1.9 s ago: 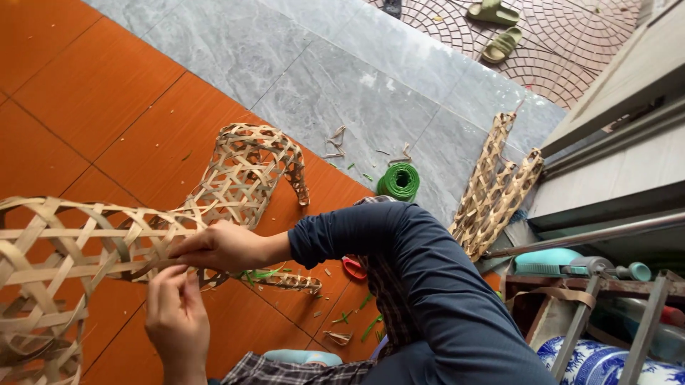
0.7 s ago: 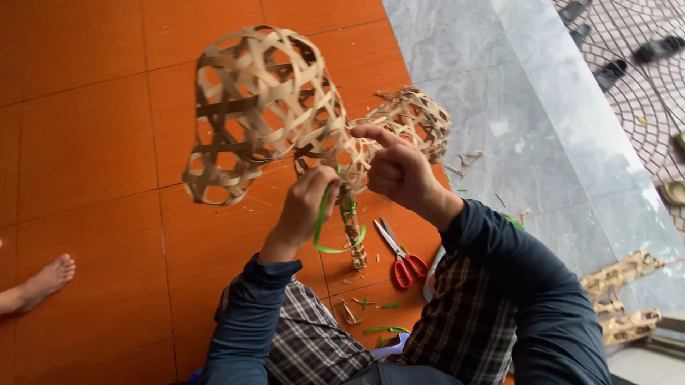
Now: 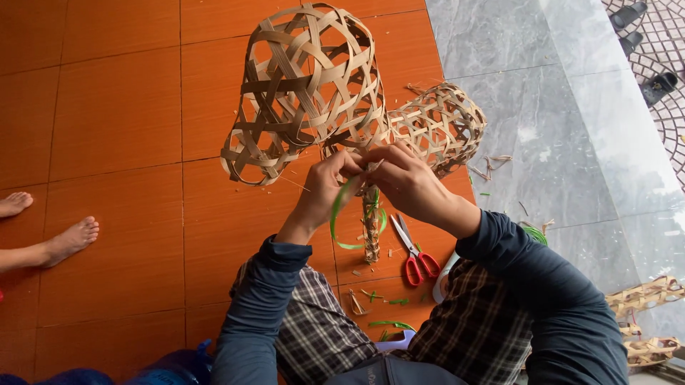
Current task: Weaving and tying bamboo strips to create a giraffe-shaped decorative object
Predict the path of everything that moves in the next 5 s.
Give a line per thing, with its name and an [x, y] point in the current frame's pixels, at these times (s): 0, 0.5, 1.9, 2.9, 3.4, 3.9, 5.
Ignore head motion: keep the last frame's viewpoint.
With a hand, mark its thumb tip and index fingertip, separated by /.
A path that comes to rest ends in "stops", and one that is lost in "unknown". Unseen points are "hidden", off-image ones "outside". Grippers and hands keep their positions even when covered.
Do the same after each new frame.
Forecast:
woven bamboo giraffe frame: [353, 118] [351, 123] [357, 137] [362, 131] [363, 133] [357, 133] [354, 137]
short green twine piece: [340, 203] [360, 200] [343, 235] [380, 170] [406, 154] [374, 172] [377, 176]
left hand: [368, 174]/[362, 174] [362, 166]/[364, 162] [369, 188]/[369, 189] [379, 177]/[384, 171] [372, 172]/[371, 164] [374, 175]/[368, 175] [376, 191]/[371, 198]
right hand: [371, 168]/[370, 175] [377, 161]/[366, 158] [392, 173]/[393, 180] [391, 168]/[382, 170] [381, 174]/[378, 174] [388, 173]/[379, 173] [388, 155]/[392, 165]

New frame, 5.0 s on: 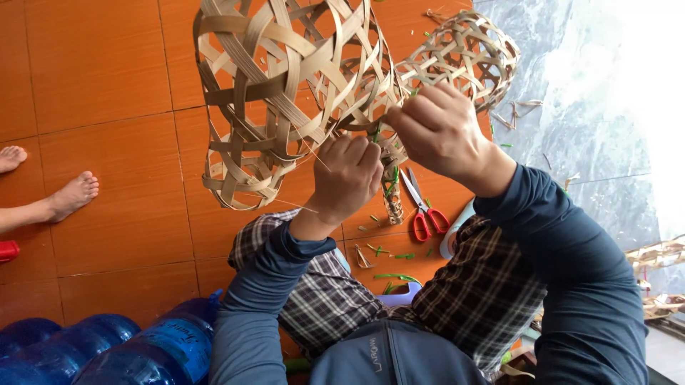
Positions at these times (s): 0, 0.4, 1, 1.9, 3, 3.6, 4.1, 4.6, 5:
woven bamboo giraffe frame: [348, 86] [367, 76] [338, 65] [352, 69] [343, 64] [345, 68] [352, 77] [352, 71] [359, 74]
red-handled scissors: [423, 209] [423, 209] [429, 199] [400, 218] [378, 169] [408, 225] [402, 241] stops
short green twine piece: [377, 133] [376, 122] [332, 103] [343, 103] [332, 117] [333, 114] [354, 121] [353, 126] [359, 120]
left hand: [377, 150]/[371, 157] [374, 134]/[374, 138] [340, 119]/[338, 126] [336, 118]/[339, 127] [335, 129]/[338, 134] [333, 128]/[337, 135] [341, 137]/[345, 143] [344, 142]/[345, 145] [348, 144]/[347, 145]
right hand: [390, 108]/[395, 120] [377, 166]/[374, 174] [425, 216]/[428, 198] [396, 207]/[397, 213] [381, 176]/[383, 178] [399, 232]/[411, 228] [374, 134]/[379, 118] [364, 127]/[373, 140] [367, 130]/[369, 133]

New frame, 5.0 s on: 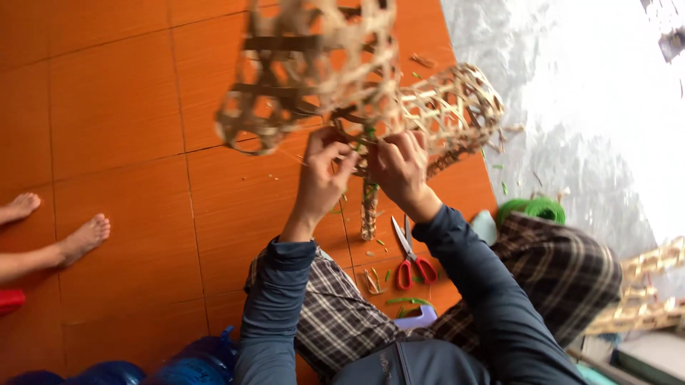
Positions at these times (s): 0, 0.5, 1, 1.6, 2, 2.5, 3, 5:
woven bamboo giraffe frame: [364, 96] [358, 115] [360, 108] [361, 107] [360, 105] [368, 107] [371, 112] [303, 132]
short green twine piece: [366, 135] [359, 144] [360, 144] [363, 148] [362, 147] [367, 149] [345, 133] [250, 132]
bunch of woven bamboo tubes: [644, 294] [644, 294] [644, 294] [644, 294] [644, 294] [644, 294] [644, 294] [595, 296]
left hand: [357, 156]/[357, 157] [355, 156]/[355, 165] [355, 158]/[357, 164] [358, 160]/[359, 166] [356, 162]/[356, 167] [360, 163]/[359, 168] [334, 174]/[330, 171] [255, 171]/[248, 167]
right hand: [373, 143]/[375, 144] [423, 174]/[423, 172] [423, 151]/[420, 153] [415, 149]/[416, 157] [412, 153]/[413, 160] [426, 139]/[429, 137] [499, 214]/[511, 198] [495, 305]/[497, 310]

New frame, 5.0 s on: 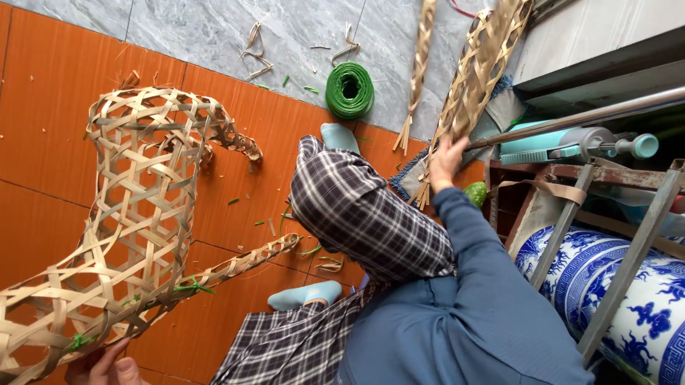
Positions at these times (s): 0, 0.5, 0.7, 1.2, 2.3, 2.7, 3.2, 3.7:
woven bamboo giraffe frame: [123, 267] [125, 254] [124, 253] [123, 252] [125, 236] [118, 238] [117, 244] [125, 248]
short green twine piece: [79, 342] [83, 323] [84, 323] [80, 324] [89, 292] [83, 298] [80, 304] [87, 306]
narrow woven bamboo tube: [418, 70] [418, 70] [418, 70] [453, 31] [418, 43] [346, 32] [359, 50] [298, 98]
left hand: [125, 353]/[127, 344] [133, 339]/[134, 332] [133, 340]/[135, 330] [135, 338]/[134, 329] [148, 314]/[144, 307] [148, 316]/[139, 309] [143, 319]/[135, 313] [147, 321]/[138, 316]
right hand: [447, 135]/[456, 133] [439, 146]/[453, 163] [409, 115]/[430, 101] [416, 96]/[416, 100] [405, 106]/[401, 110] [410, 102]/[412, 114] [381, 130]/[384, 121] [363, 162]/[368, 162]

